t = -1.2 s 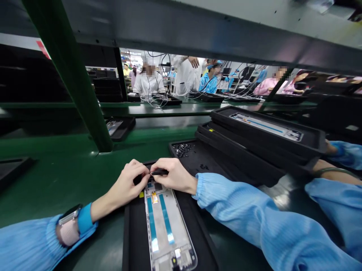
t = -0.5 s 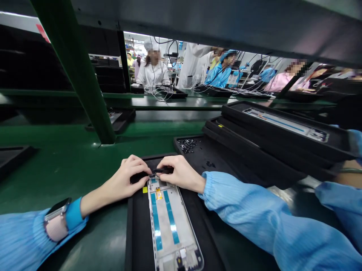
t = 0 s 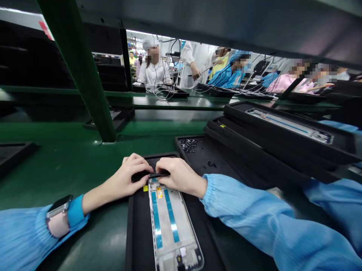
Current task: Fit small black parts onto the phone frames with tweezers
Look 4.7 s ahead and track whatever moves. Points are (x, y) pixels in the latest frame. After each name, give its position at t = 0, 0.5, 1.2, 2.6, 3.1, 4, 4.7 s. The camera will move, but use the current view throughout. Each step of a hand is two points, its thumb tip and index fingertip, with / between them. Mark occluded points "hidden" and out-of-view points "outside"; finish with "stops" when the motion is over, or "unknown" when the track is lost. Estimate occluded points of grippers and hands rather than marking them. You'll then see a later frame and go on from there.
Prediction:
black tweezers: (159, 175) (165, 163) (163, 163) (163, 164) (162, 163) (165, 157) (162, 160)
right hand: (159, 177)/(159, 176) (160, 171)/(160, 174) (159, 171)/(158, 172) (159, 172)/(160, 174) (159, 172)/(159, 173) (154, 164)/(158, 162) (154, 168)/(157, 170)

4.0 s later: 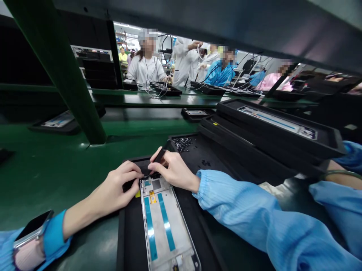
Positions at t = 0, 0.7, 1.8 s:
black tweezers: (158, 159) (156, 162) (169, 143)
right hand: (147, 166)/(151, 164) (147, 170)/(150, 172) (158, 145)/(162, 147)

